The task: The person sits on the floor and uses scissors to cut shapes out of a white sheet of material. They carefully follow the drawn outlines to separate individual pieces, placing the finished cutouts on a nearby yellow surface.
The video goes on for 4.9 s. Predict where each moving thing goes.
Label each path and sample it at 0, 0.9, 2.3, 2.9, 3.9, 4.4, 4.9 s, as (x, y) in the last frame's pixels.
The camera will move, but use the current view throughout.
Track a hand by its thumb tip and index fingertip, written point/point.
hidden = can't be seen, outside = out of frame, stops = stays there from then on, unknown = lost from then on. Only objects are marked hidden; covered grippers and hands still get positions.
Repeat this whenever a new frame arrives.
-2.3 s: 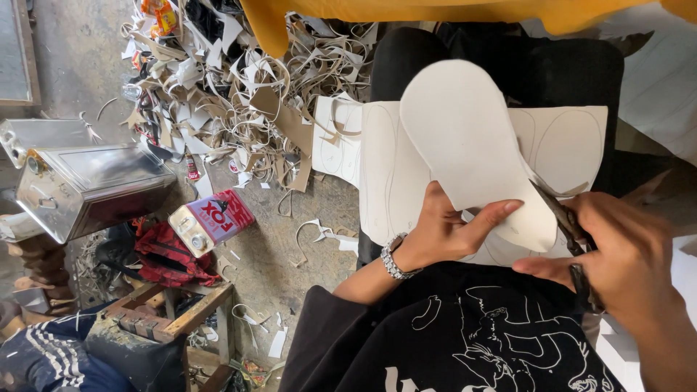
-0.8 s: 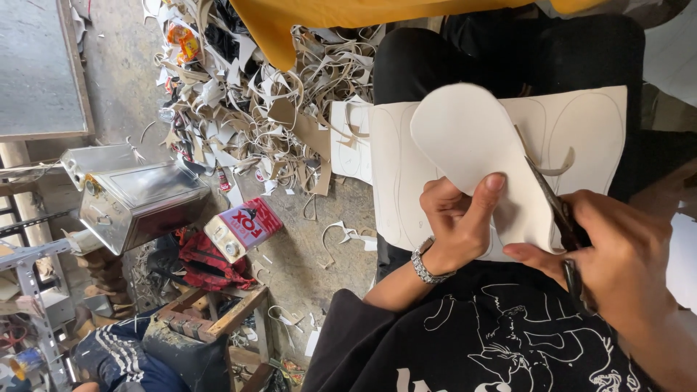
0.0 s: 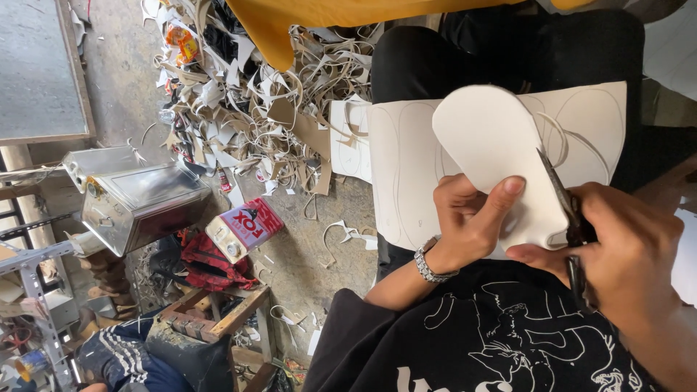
black-handled scissors: (573, 223) (580, 216) (597, 199) (551, 180) outside (696, 167) (693, 173)
white insole cutout: (501, 163) (518, 169) (531, 199) (477, 118) outside outside outside
left hand: (516, 179)/(490, 216) (537, 190)/(516, 222) (539, 193)/(514, 221) (479, 127)/(467, 159) outside outside (673, 264)/(585, 269)
right hand: (506, 253)/(573, 218) (517, 240)/(583, 209) (528, 240)/(595, 194) (515, 177)/(525, 181) outside/(687, 112) (682, 145)/(665, 139) (674, 155)/(661, 148)

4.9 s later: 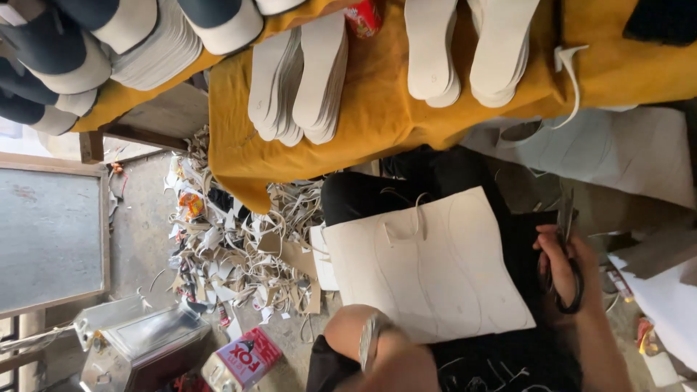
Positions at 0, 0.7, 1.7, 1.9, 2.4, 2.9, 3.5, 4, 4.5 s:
black-handled scissors: (563, 246) (547, 252) (512, 252) (507, 250) (519, 249) (560, 215) (633, 356) (552, 337) (552, 337)
white sheet with drawn insole outlines: (427, 270) (427, 270) (427, 270) (417, 271) (418, 268) (424, 236) (444, 228) (449, 231) (452, 232)
curled white offcut strip: (412, 226) (412, 226) (402, 234) (366, 217) hidden hidden hidden hidden hidden
left hand: (377, 310)/(356, 322) (382, 300)/(376, 294) (401, 247)/(397, 235) (358, 228)/(361, 226) (352, 282)/(345, 265) (456, 307)/(454, 312) (505, 270)/(530, 301) (511, 273)/(521, 307) (513, 275)/(519, 316)
right hand: (543, 235)/(536, 232) (525, 243)/(524, 236) (488, 248)/(498, 232) (484, 250)/(497, 233) (489, 247)/(499, 230) (522, 203)/(533, 184) (595, 345)/(593, 335) (526, 332)/(529, 333) (524, 333)/(531, 335)

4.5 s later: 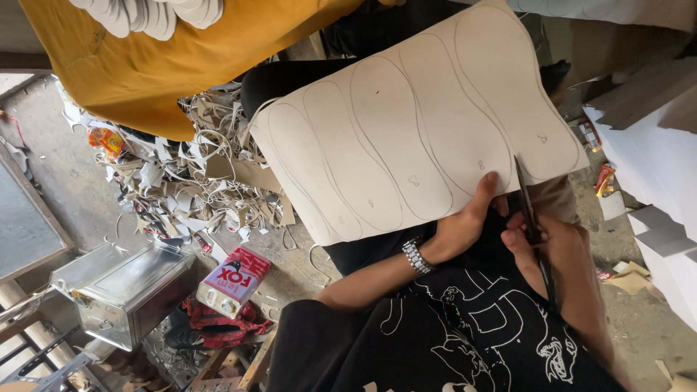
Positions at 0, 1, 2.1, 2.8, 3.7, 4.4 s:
black-handled scissors: (534, 229) (534, 211) (545, 214) (537, 192) (536, 182) (534, 171)
white sheet with drawn insole outlines: (414, 128) (407, 127) (395, 133) (384, 135) (393, 135) (392, 135)
left hand: (494, 172)/(498, 217) (494, 178)/(483, 219) (498, 179)/(494, 216) (486, 177)/(488, 221) (493, 188)/(493, 224) (496, 191)/(491, 233)
right hand: (503, 230)/(510, 228) (501, 215)/(517, 221) (527, 196)/(521, 223) (508, 184)/(523, 206) (501, 183)/(526, 184) (497, 173)/(530, 178)

